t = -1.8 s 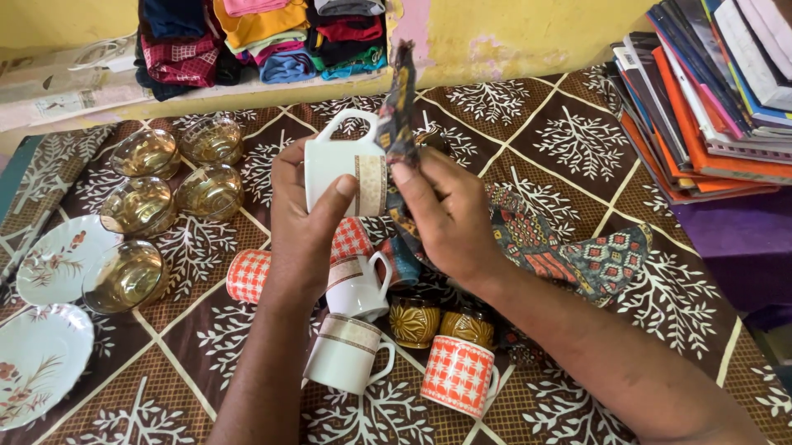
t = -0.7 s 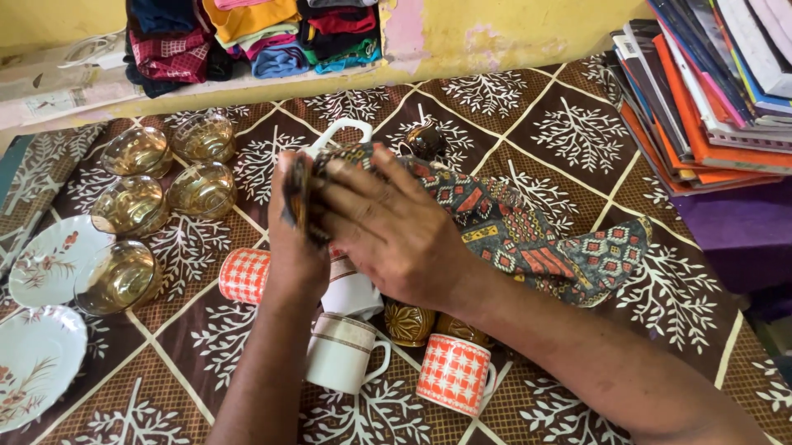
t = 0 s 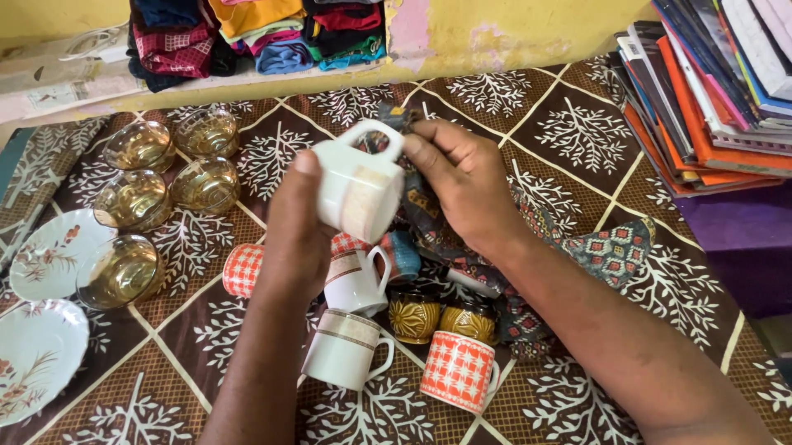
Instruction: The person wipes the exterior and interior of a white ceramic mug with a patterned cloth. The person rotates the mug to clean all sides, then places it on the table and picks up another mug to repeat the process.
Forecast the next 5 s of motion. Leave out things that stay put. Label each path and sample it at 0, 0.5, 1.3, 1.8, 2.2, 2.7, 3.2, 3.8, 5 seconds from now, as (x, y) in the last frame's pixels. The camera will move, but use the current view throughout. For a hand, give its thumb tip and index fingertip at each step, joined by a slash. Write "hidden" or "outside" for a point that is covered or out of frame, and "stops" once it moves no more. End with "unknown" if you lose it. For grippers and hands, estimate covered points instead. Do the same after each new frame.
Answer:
white ceramic mug with beige band: (356, 188) (360, 193) (330, 205) (346, 194) (347, 209) (361, 194) (346, 212) (313, 164) (354, 207)
dark patterned cloth: (495, 266) (518, 229) (493, 223) (497, 220) (495, 217) (495, 219) (492, 215) (482, 211) (499, 217)
left hand: (301, 156)/(348, 155) (307, 155)/(359, 161) (300, 148)/(347, 139) (298, 145)/(326, 145) (336, 162)/(323, 135) (336, 178)/(315, 131) (348, 180)/(336, 141) (320, 169)/(320, 126) (339, 183)/(339, 157)
right hand: (408, 146)/(393, 142) (410, 165)/(389, 117) (368, 231)/(351, 191) (384, 201)/(368, 158) (386, 209)/(360, 169) (401, 212)/(381, 138) (383, 220)/(360, 165) (366, 241)/(339, 195) (391, 205)/(370, 129)

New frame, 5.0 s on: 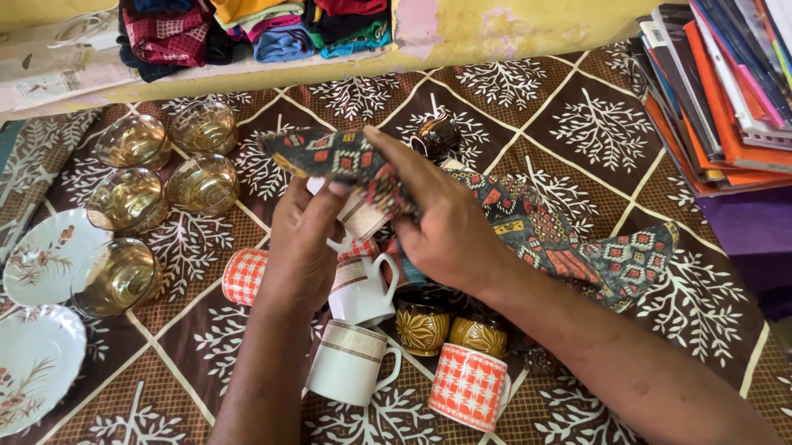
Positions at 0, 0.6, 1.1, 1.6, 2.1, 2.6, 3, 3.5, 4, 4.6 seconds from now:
white ceramic mug with beige band: (356, 210) (355, 244) (368, 211) (359, 198) (359, 230) (337, 197) (342, 197) (332, 216) (337, 209) (329, 193)
dark patterned cloth: (510, 222) (519, 221) (523, 225) (509, 224) (521, 223) (525, 223) (543, 229) (534, 227) (538, 232) (530, 226)
left hand: (340, 186)/(340, 156) (349, 209)/(357, 174) (355, 187)/(368, 175) (311, 166)/(351, 154) (339, 168)/(382, 184) (278, 157)/(332, 146) (281, 157)/(335, 154) (311, 158)/(365, 161) (308, 153)/(352, 161) (296, 153)/(341, 161)
right hand: (395, 209)/(372, 130) (352, 225)/(351, 148) (381, 206)/(377, 126) (384, 204)/(377, 195) (412, 208)/(399, 196) (379, 197)/(391, 188) (403, 172)/(398, 166) (395, 225)/(371, 216) (396, 199)/(409, 160) (384, 247)/(375, 228)

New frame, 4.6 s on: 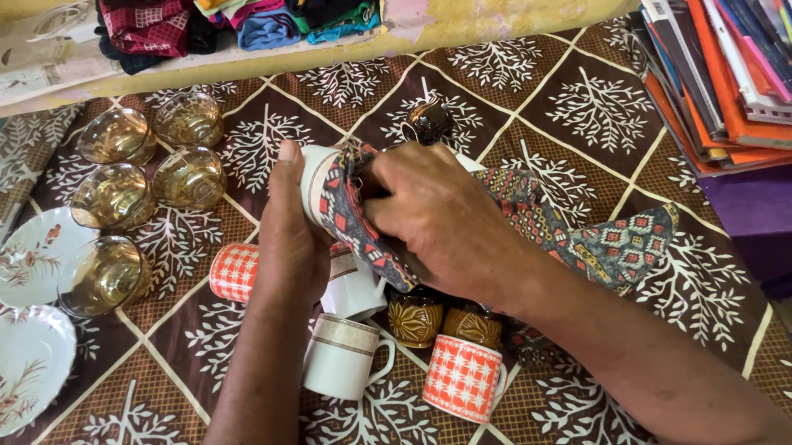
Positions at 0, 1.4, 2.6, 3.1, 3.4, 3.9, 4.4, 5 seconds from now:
white ceramic mug with beige band: (317, 185) (320, 183) (331, 179) (339, 177) (331, 168) (337, 171) (336, 172) (335, 178)
dark patterned cloth: (522, 215) (505, 206) (502, 218) (505, 213) (503, 206) (498, 223) (503, 219) (506, 213)
left hand: (280, 145)/(328, 152) (286, 142)/(333, 150) (273, 147)/(327, 136) (306, 149)/(320, 133) (297, 145)/(338, 138) (298, 164)/(307, 126) (306, 170)/(311, 126) (316, 164)/(320, 115)
right hand: (373, 240)/(363, 221) (332, 276)/(341, 188) (336, 248)/(333, 218) (337, 240)/(344, 217) (353, 235)/(354, 200) (347, 210)/(326, 191) (350, 214)/(338, 205) (381, 235)/(346, 206)

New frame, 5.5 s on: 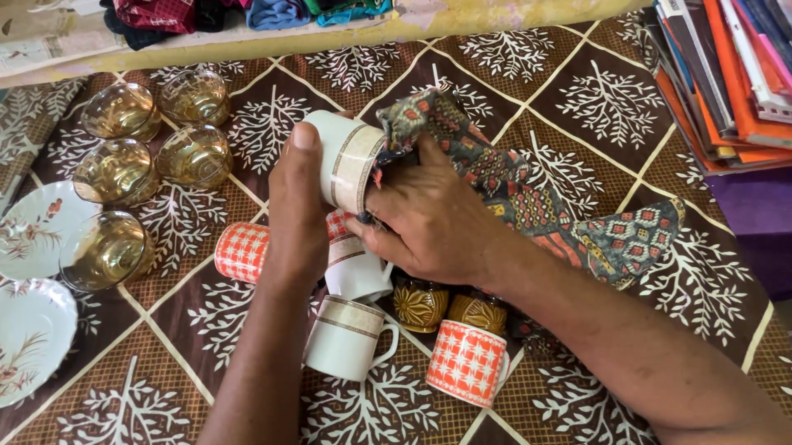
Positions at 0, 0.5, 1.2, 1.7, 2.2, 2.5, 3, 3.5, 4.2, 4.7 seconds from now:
white ceramic mug with beige band: (343, 161) (337, 167) (338, 172) (334, 175) (345, 173) (341, 177) (345, 165) (328, 157) (346, 184) (345, 181)
dark patterned cloth: (514, 198) (510, 198) (503, 203) (504, 200) (515, 210) (507, 201) (529, 216) (527, 214) (535, 210) (528, 206)
left hand: (300, 131)/(353, 137) (296, 126)/(357, 134) (286, 140)/(314, 127) (279, 121)/(347, 130) (300, 141)/(333, 124) (309, 134)/(360, 131) (326, 151)/(314, 117) (296, 139)/(298, 115) (315, 143)/(333, 132) (299, 136)/(351, 145)
right hand: (352, 227)/(362, 204) (360, 237)/(371, 215) (348, 227)/(333, 210) (355, 236)/(356, 212) (372, 222)/(340, 191) (360, 227)/(364, 207) (408, 128)/(372, 157) (383, 172)/(377, 164) (368, 192)/(360, 152) (393, 165)/(370, 121)

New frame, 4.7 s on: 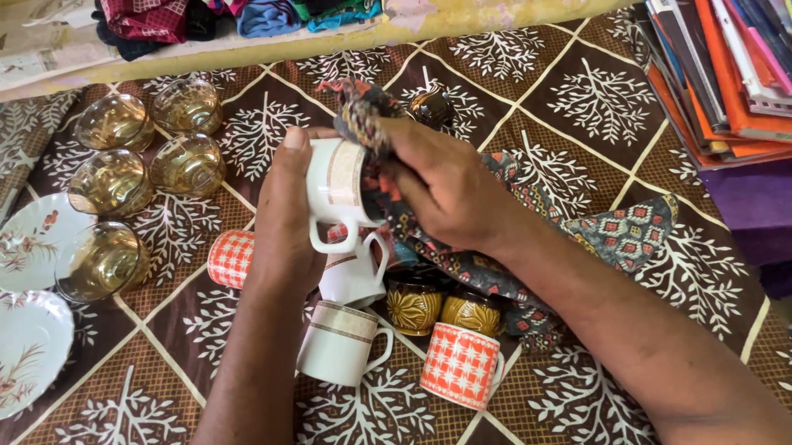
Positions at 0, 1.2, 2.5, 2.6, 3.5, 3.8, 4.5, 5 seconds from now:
white ceramic mug with beige band: (338, 183) (345, 182) (326, 179) (321, 181) (307, 175) (313, 176) (312, 171) (313, 179)
dark patterned cloth: (520, 204) (530, 216) (533, 214) (533, 211) (517, 215) (523, 216) (516, 217) (511, 210)
left hand: (290, 139)/(343, 147) (310, 148)/(332, 150) (305, 170)/(331, 134) (305, 172)/(317, 129) (267, 169)/(305, 124) (268, 149)/(315, 128) (266, 150)/(310, 123) (239, 149)/(313, 126)
right hand: (385, 166)/(360, 123) (389, 163)/(385, 123) (395, 168)/(383, 138) (390, 160)/(389, 137) (375, 159)/(363, 157) (389, 142)/(382, 151) (370, 166)/(359, 155) (383, 159)/(355, 151)

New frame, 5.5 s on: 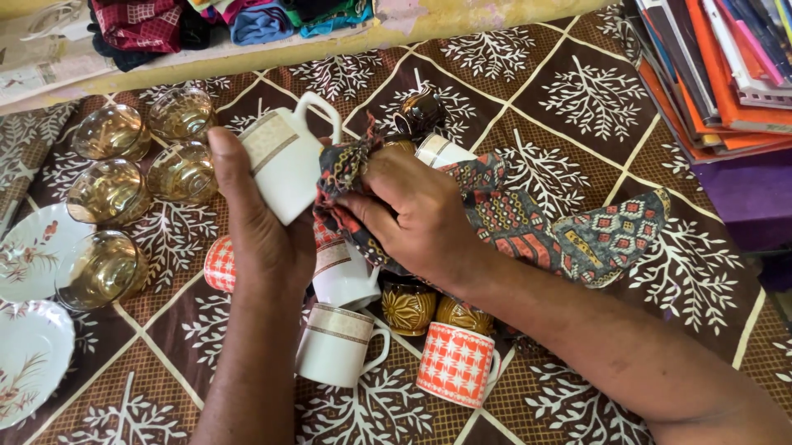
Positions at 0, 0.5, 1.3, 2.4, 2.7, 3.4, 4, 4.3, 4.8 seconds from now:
white ceramic mug with beige band: (285, 164) (307, 174) (294, 154) (288, 154) (287, 147) (254, 140) (290, 149) (314, 162) (318, 169)
dark patterned cloth: (501, 216) (507, 216) (494, 212) (507, 204) (515, 211) (477, 201) (495, 201) (493, 209) (487, 222)
left hand: (211, 141)/(271, 121) (268, 141)/(304, 129) (243, 138)/(293, 119) (241, 143)/(290, 115) (227, 131)/(282, 116) (168, 141)/(244, 109) (264, 150)/(312, 122) (285, 147)/(317, 139) (287, 168)/(285, 114)
right hand: (345, 197)/(347, 181) (347, 187)/(350, 156) (337, 207)/(352, 118) (356, 166)/(345, 131) (367, 156)/(356, 132) (315, 250)/(283, 214) (325, 226)/(326, 135) (336, 205)/(346, 120) (371, 168)/(352, 120)

